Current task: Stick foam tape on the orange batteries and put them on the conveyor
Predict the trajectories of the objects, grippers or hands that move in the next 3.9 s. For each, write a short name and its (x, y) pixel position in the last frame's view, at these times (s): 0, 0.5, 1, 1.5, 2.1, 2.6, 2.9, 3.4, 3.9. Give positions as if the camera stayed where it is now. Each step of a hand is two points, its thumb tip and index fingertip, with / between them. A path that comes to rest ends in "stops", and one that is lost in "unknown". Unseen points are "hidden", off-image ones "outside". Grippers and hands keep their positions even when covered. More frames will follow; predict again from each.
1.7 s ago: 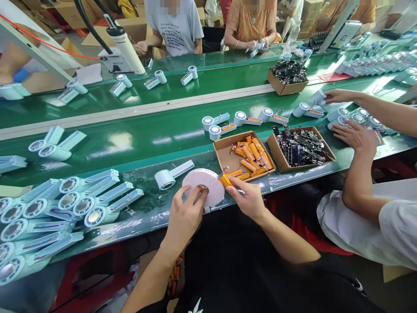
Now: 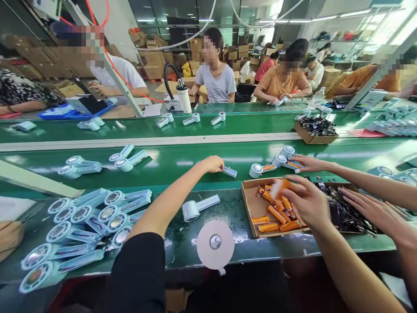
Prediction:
white foam tape roll: (216, 243) (216, 243) (219, 244) (197, 202) (234, 229) (229, 230) (232, 227) (220, 227) (220, 227)
light blue fan housing: (225, 170) (232, 171) (242, 172) stops
light blue fan housing: (198, 207) (198, 207) (198, 207) (198, 207) (198, 207) (198, 207) (198, 207) (204, 209) (192, 186)
orange battery: (280, 188) (230, 168) (250, 177) stops
orange battery: hidden hidden hidden hidden (284, 220) (258, 228) (270, 227) (312, 218) (352, 245)
left hand: (220, 172)/(222, 172) (232, 165)/(230, 163) (214, 259)/(222, 240) (201, 223)/(202, 211) (223, 248)/(234, 233) (220, 244)/(235, 237) (226, 243)/(240, 234) (206, 218)/(206, 209) (187, 193)/(187, 191)
right hand: (279, 187)/(282, 177) (231, 175)/(228, 170) (285, 232)/(276, 225) (232, 306)/(230, 302) (277, 215)/(276, 208) (258, 240)/(253, 220) (265, 230)/(258, 214) (315, 222)/(314, 207) (348, 242)/(349, 228)

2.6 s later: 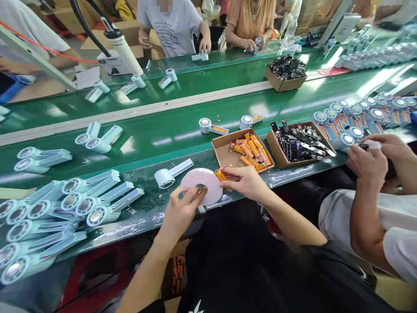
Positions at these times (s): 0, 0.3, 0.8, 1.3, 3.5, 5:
white foam tape roll: (201, 187) (203, 184) (196, 188) (196, 188) (190, 172) hidden
light blue fan housing: (172, 174) (172, 174) (170, 174) (156, 157) (214, 127) (214, 127)
orange battery: (222, 177) (232, 173) (269, 155) (303, 172) (224, 129) (224, 129)
orange battery: hidden hidden hidden hidden (234, 173) (243, 162)
left hand: (194, 199)/(206, 190) (198, 197)/(209, 186) (179, 183)/(178, 176) (156, 167)/(157, 164) (194, 188)/(196, 177) unknown
right hand: (222, 186)/(219, 172) (226, 176)/(223, 166) (266, 157)/(267, 146) (294, 168)/(297, 157) (238, 176)/(233, 173) (235, 165)/(237, 155)

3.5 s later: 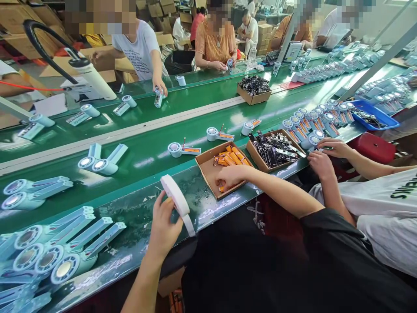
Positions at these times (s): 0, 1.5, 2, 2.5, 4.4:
white foam tape roll: (175, 195) hidden (165, 209) (181, 193) hidden
light blue fan housing: (109, 163) (109, 163) (109, 163) hidden (181, 143)
orange battery: (222, 186) (227, 176) (252, 173) (259, 179) (189, 138)
right hand: (225, 189)/(220, 187) (219, 180)/(220, 169) (254, 170)/(257, 155) (256, 173)/(254, 164) (195, 258)/(193, 256)

